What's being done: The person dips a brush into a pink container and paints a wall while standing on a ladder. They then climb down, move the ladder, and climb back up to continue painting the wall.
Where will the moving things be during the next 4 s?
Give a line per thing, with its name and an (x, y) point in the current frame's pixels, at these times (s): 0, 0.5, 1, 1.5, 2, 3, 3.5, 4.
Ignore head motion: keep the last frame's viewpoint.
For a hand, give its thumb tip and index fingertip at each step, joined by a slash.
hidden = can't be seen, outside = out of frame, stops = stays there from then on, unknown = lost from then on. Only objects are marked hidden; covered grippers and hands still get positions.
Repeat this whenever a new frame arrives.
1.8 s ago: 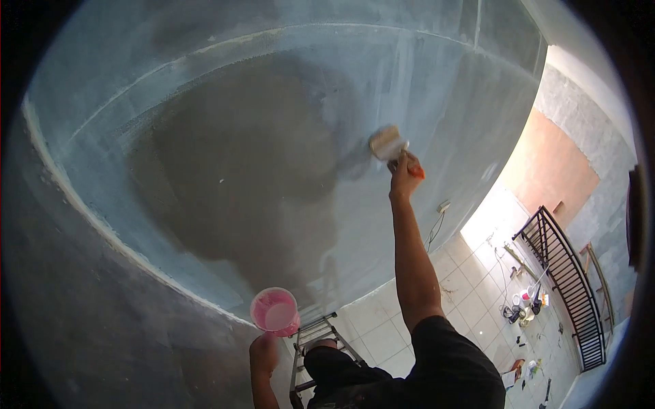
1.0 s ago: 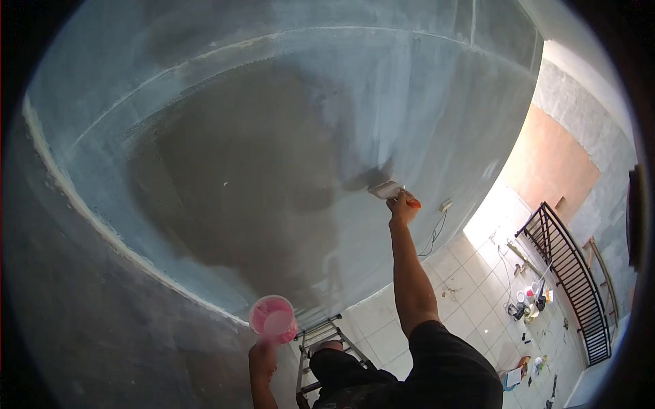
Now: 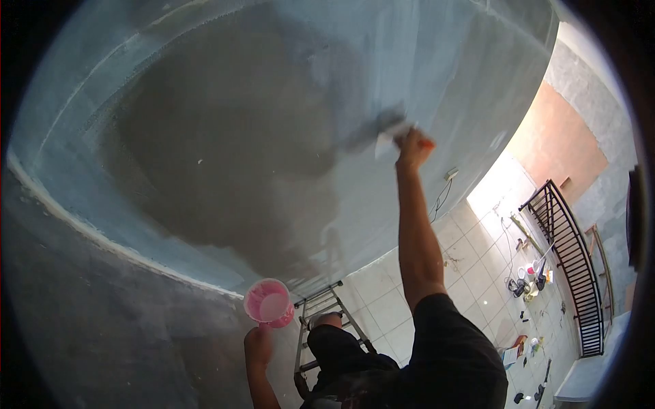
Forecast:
paintbrush with orange handle: (399, 133) (381, 178) (404, 55) (366, 173) (395, 95) (432, 17) (438, 40) (404, 164)
pink plastic dipper with handle: (267, 302) (266, 307) (258, 311) (254, 319) (251, 318) (248, 325) (250, 321) (257, 328)
left hand: (266, 327)/(268, 338) (268, 333)/(270, 342) (261, 335)/(262, 344) (258, 342)/(261, 351) (256, 344)/(259, 352) (251, 347)/(255, 359) (252, 344)/(255, 354) (259, 351)/(264, 360)
right hand: (414, 127)/(406, 131) (393, 181)/(391, 180) (437, 73)/(421, 66) (376, 169)/(375, 170) (420, 109)/(412, 97) (458, 27)/(448, 20) (463, 42)/(458, 40) (420, 165)/(417, 164)

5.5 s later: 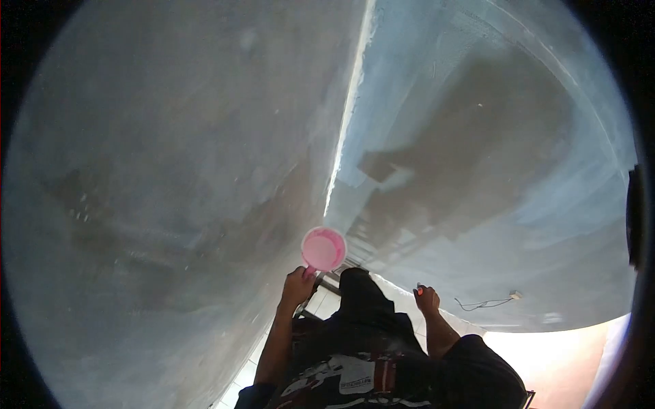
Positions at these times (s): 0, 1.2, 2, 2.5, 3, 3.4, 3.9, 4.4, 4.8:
paintbrush with orange handle: (420, 288) (343, 277) (345, 279) (348, 277) (351, 277) (346, 275) (346, 272) (342, 274) (340, 275)
pink plastic dipper with handle: (323, 249) (312, 251) (323, 245) (321, 245) (321, 242) (322, 243) (326, 254) (300, 278) (260, 329)
left hand: (313, 274)/(306, 276) (310, 271)/(305, 273) (320, 265)/(311, 267) (317, 266)/(308, 267) (313, 265)/(304, 261) (312, 266)/(305, 262) (321, 264)/(314, 263) (293, 295)/(289, 297) (258, 355)/(256, 358)
right hand: (415, 289)/(419, 289) (335, 290)/(338, 284) (331, 284)/(337, 283) (334, 282)/(341, 280) (336, 282)/(343, 280) (333, 286)/(339, 279) stops

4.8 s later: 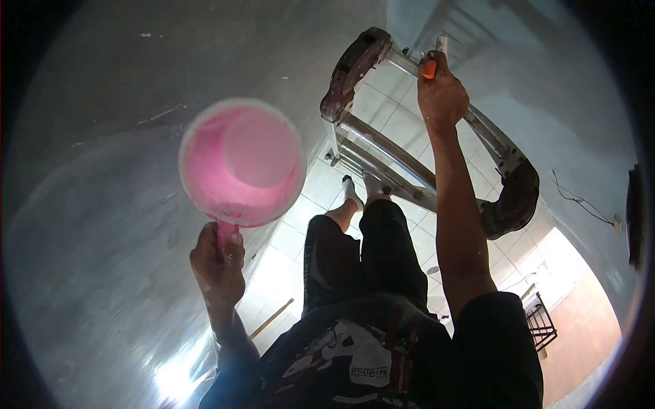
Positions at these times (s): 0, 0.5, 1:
pink plastic dipper with handle: (243, 164) (283, 217) (294, 233)
left hand: (231, 234)/(233, 235) (280, 246)/(281, 252) (296, 248)/(300, 256)
right hand: (424, 64)/(431, 62) (423, 58)/(434, 52) (436, 52)/(448, 45)

